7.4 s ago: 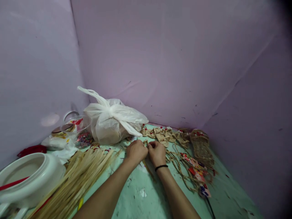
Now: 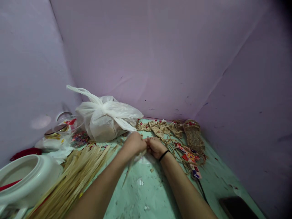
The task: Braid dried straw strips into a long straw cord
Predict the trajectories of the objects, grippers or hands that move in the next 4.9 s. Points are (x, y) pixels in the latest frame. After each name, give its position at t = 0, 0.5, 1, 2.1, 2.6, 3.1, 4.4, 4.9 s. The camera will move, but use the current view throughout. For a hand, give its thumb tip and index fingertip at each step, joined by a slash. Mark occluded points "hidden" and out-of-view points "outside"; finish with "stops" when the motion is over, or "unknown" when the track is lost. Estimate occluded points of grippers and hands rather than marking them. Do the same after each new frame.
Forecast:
right hand: (142, 144)/(143, 145) (143, 147)/(142, 147) (143, 150)/(141, 151) (143, 147)/(146, 146) (143, 147)/(142, 147) (143, 148)/(144, 149) (144, 148)/(146, 148) (142, 145)/(145, 147)

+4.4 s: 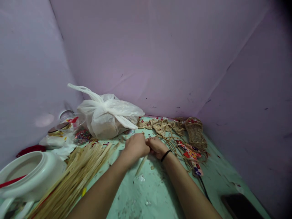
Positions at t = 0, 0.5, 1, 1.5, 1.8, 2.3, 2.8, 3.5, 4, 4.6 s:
dried straw strip: hidden hidden hidden hidden hidden hidden (105, 159) (130, 155) (132, 155) (129, 173)
left hand: (145, 149)/(144, 147) (141, 141)/(142, 145) unknown
right hand: (145, 145)/(147, 145) (143, 143)/(146, 145) (146, 146)/(146, 147) (145, 152)/(143, 156) (147, 142)/(145, 141) (145, 146)/(144, 146) stops

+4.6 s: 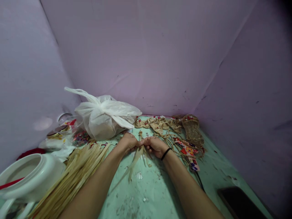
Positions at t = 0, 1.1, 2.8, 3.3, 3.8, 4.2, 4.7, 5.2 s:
dried straw strip: (127, 172) (146, 175) (147, 180) (143, 177) (147, 171) hidden hidden hidden
right hand: (143, 145)/(141, 144) (144, 145)/(142, 147) (141, 145)/(140, 144) (141, 146)/(143, 148) (142, 146)/(143, 147) (144, 150)/(144, 150) (157, 161)/(159, 160) (153, 154)/(153, 155)

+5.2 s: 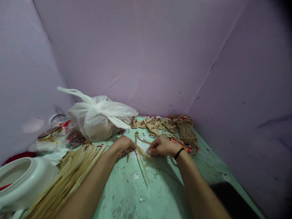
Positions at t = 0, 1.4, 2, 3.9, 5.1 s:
dried straw strip: hidden hidden hidden (99, 163) (132, 172)
left hand: (136, 147)/(132, 148) (135, 146)/(133, 147) (135, 146)/(132, 147) (113, 144)/(114, 145) unknown
right hand: (150, 154)/(150, 155) (138, 151)/(137, 152) (138, 145)/(137, 141) (138, 147)/(140, 149) (139, 148)/(139, 148)

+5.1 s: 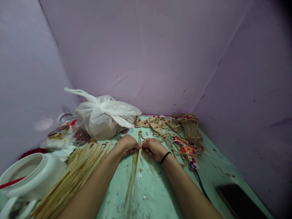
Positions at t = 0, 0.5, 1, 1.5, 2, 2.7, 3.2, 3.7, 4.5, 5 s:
braided straw cord: (140, 145) (140, 145) (140, 144) (140, 145) (139, 144) (138, 146) (138, 146) (142, 146) (139, 150) (138, 152)
dried straw strip: (136, 170) (158, 171) (156, 180) (155, 181) (158, 182) (161, 183) (156, 181) (154, 176) hidden hidden
right hand: (143, 147)/(142, 147) (143, 147)/(143, 148) (142, 147)/(142, 149) (143, 147)/(143, 149) (139, 150)/(139, 154) (139, 147)/(139, 150) (139, 147)/(140, 151) (139, 146)/(141, 149) (143, 150)/(144, 152) (137, 156)/(139, 159)

